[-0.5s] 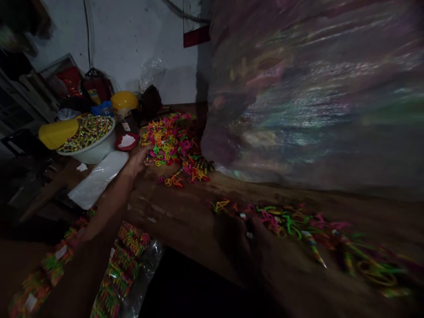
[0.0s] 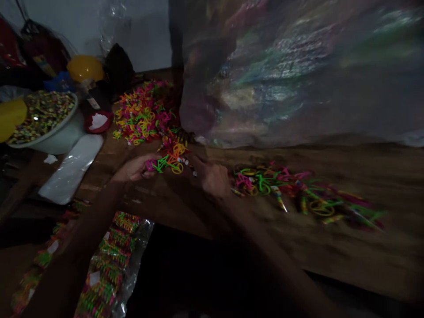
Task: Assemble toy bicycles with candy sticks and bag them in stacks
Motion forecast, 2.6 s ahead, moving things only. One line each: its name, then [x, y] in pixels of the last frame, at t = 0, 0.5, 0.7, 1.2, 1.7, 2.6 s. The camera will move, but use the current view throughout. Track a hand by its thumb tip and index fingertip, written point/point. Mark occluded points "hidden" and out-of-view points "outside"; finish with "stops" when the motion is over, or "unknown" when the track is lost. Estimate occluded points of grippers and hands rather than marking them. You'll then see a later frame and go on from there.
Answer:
orange toy bicycle with yellow wheels: [178, 157] [178, 157] [178, 157] [178, 157] [178, 157] [201, 171]
green toy bicycle: [161, 163] [176, 160] [176, 160] [175, 158] [176, 156] [182, 157]
bunch of wrapped candy sticks: [189, 167] [198, 177] [201, 181] [206, 181] [213, 180] [222, 185]
left hand: [162, 155]/[157, 163] [178, 161]/[172, 165] [179, 162]/[174, 163] [184, 160]/[176, 158] [187, 157]/[180, 154] [197, 162]/[190, 169]

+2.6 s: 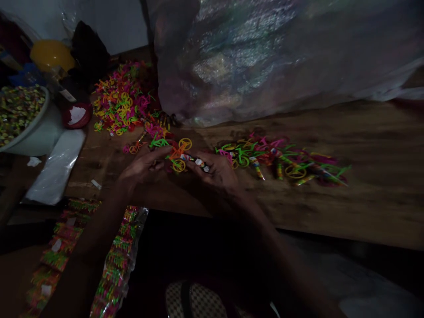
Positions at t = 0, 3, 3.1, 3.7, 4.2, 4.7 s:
orange toy bicycle with yellow wheels: [181, 155] [183, 153] [180, 151] [191, 161] [191, 164] [180, 165]
green toy bicycle: [159, 143] [172, 138] [167, 141] [183, 145] [187, 152] [201, 147]
bunch of wrapped candy sticks: [201, 164] hidden [215, 152] [200, 171] [203, 163] [208, 153]
wrapped candy stick: hidden hidden hidden [167, 158] [168, 159] [158, 156]
left hand: [173, 146]/[169, 153] [171, 145]/[171, 153] [168, 145]/[167, 154] [180, 152]/[180, 160] [176, 153]/[174, 166] [168, 154]/[168, 165]

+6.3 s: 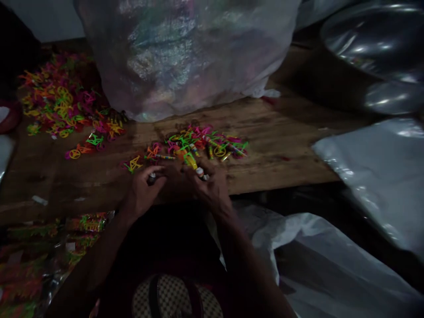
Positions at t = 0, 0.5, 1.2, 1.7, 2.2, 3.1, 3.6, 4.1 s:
orange toy bicycle with yellow wheels: [188, 157] [227, 136] stops
orange and pink toy bicycle: [156, 151] [156, 151] [154, 156] [154, 158] [198, 132] hidden hidden hidden
yellow toy bicycle with pink wheel: [134, 164] [134, 164] [122, 161] [120, 161] [120, 160] [127, 164] [142, 174] [149, 175]
bunch of wrapped candy sticks: [202, 174] [228, 154] [159, 174] [169, 165] [214, 145] [164, 172] [177, 179] [178, 182]
wrapped candy stick: [152, 177] [116, 165] [117, 163] [109, 163] [96, 162] hidden hidden hidden
left hand: [163, 177]/[164, 170] [126, 163]/[125, 158] [121, 162]/[122, 158] [111, 165]/[116, 153] [104, 164]/[108, 154] [128, 157]/[128, 162] [147, 170]/[145, 171] [154, 170]/[148, 176]
right hand: [188, 168]/[187, 169] [214, 147]/[207, 147] [162, 175]/[155, 166] [171, 167]/[163, 161] [195, 142]/[189, 139] [148, 166]/[143, 167] [157, 172]/[154, 171] [161, 175]/[157, 178]

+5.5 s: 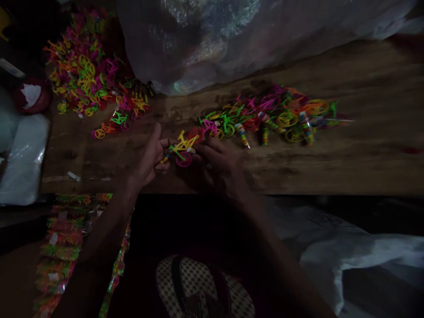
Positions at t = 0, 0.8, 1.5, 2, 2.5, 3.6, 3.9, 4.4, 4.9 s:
green toy bicycle with pink wheel: [120, 118] [120, 118] [120, 118] [120, 118] hidden [172, 165] [175, 161] [178, 163] [179, 158]
wrapped candy stick: [167, 155] [175, 154] [109, 140] [108, 135] hidden hidden hidden hidden hidden
left hand: [167, 125]/[176, 150] [196, 152]/[187, 154] [117, 133]/[118, 133] [108, 137]/[110, 133] unknown
right hand: [193, 158]/[182, 152] [202, 158]/[193, 149] [196, 135]/[198, 123] [173, 164]/[169, 162] [167, 162]/[163, 162] [181, 166]/[180, 160] [185, 165]/[183, 159] [185, 167]/[185, 166] [188, 167]/[183, 161]

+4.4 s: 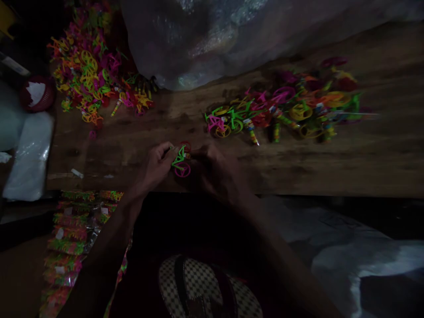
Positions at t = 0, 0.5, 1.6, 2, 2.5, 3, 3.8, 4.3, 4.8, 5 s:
green toy bicycle with pink wheel: [182, 160] [183, 155] [188, 148] [180, 148] [186, 159] [189, 162] [194, 158] [221, 130] [252, 98] [252, 98]
bunch of wrapped candy sticks: hidden hidden hidden [200, 150] [199, 158] [200, 163] [201, 157] hidden hidden hidden
yellow wrapped candy stick: [117, 108] [117, 108] [117, 108] [117, 108] [117, 108] [117, 108] [117, 108] [117, 108] [108, 113] [116, 118]
left hand: [184, 147]/[174, 161] [189, 139]/[178, 151] [194, 146]/[183, 151] [187, 148]/[179, 152] [190, 157]/[185, 158] [195, 163]/[192, 164] [202, 158]/[195, 161] [156, 134]/[157, 135] [112, 113]/[109, 111] [115, 116]/[114, 116]
right hand: [190, 165]/[189, 163] [192, 164]/[187, 158] [200, 158]/[197, 153] [205, 157]/[200, 153] [199, 160]/[197, 156] [204, 166]/[198, 164] [207, 164]/[197, 158] unknown

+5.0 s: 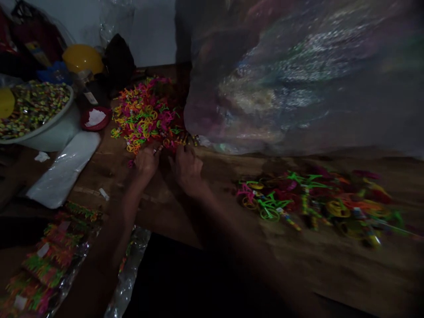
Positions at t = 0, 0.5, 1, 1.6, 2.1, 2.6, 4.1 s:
orange toy bicycle with red wheels: hidden [186, 171] [183, 174] [183, 174] [183, 174] [201, 169] hidden
pink toy bicycle with yellow wheel: hidden hidden hidden [196, 147] [213, 179] hidden hidden
yellow wrapped candy stick: [156, 150] [152, 158] [146, 145] [162, 142] hidden hidden [150, 161]
left hand: [160, 151]/[158, 149] [154, 154]/[155, 154] [160, 144]/[158, 145] [161, 144]/[167, 139] [163, 146]/[168, 142] [166, 144]/[170, 138] [165, 156]/[157, 160]
right hand: [173, 157]/[176, 154] [186, 185]/[180, 181] unknown

